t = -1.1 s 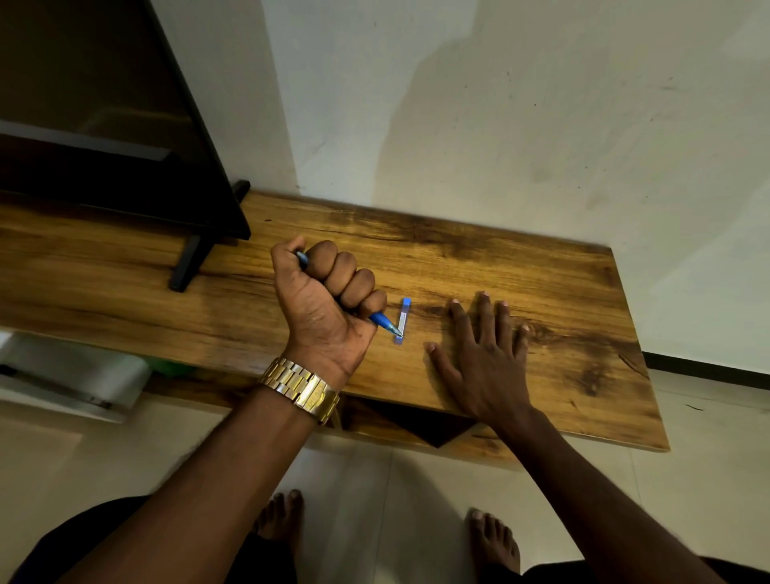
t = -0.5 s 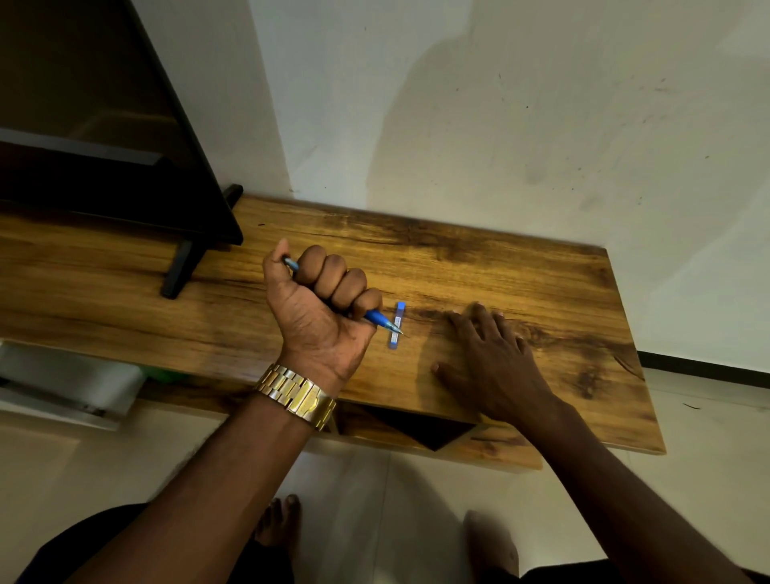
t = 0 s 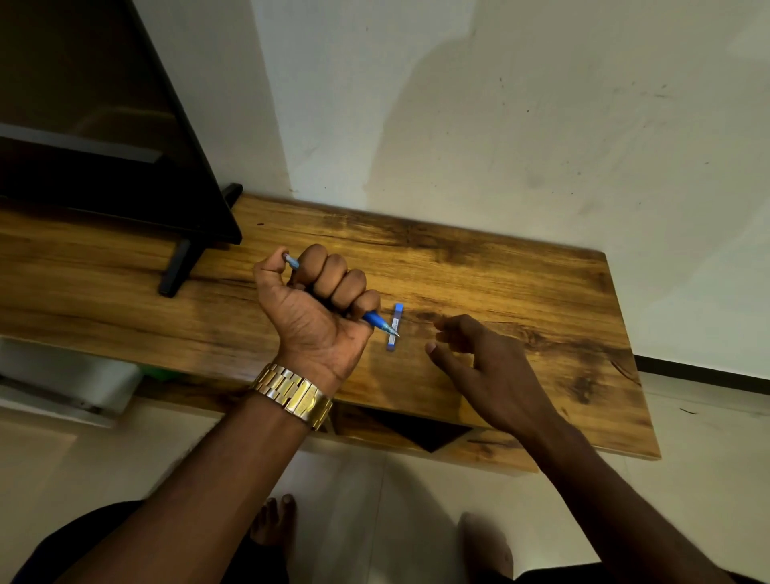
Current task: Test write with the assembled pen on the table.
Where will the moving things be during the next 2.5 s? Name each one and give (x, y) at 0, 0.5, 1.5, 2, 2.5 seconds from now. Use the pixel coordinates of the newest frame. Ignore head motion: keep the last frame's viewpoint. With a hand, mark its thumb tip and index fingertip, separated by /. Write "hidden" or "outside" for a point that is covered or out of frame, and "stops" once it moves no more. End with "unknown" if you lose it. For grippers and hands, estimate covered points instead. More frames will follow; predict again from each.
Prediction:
blue mechanical pencil: (342, 296) (340, 292) (352, 302) (364, 289) (410, 320)
left hand: (288, 247)/(304, 290) (291, 248)/(300, 287) (305, 256)/(314, 293) (321, 254)/(339, 267) (419, 279)/(430, 276)
right hand: (431, 345)/(436, 320) (427, 322)/(420, 368) (412, 333)/(403, 406) (463, 297)/(433, 366) (430, 322)/(424, 320)

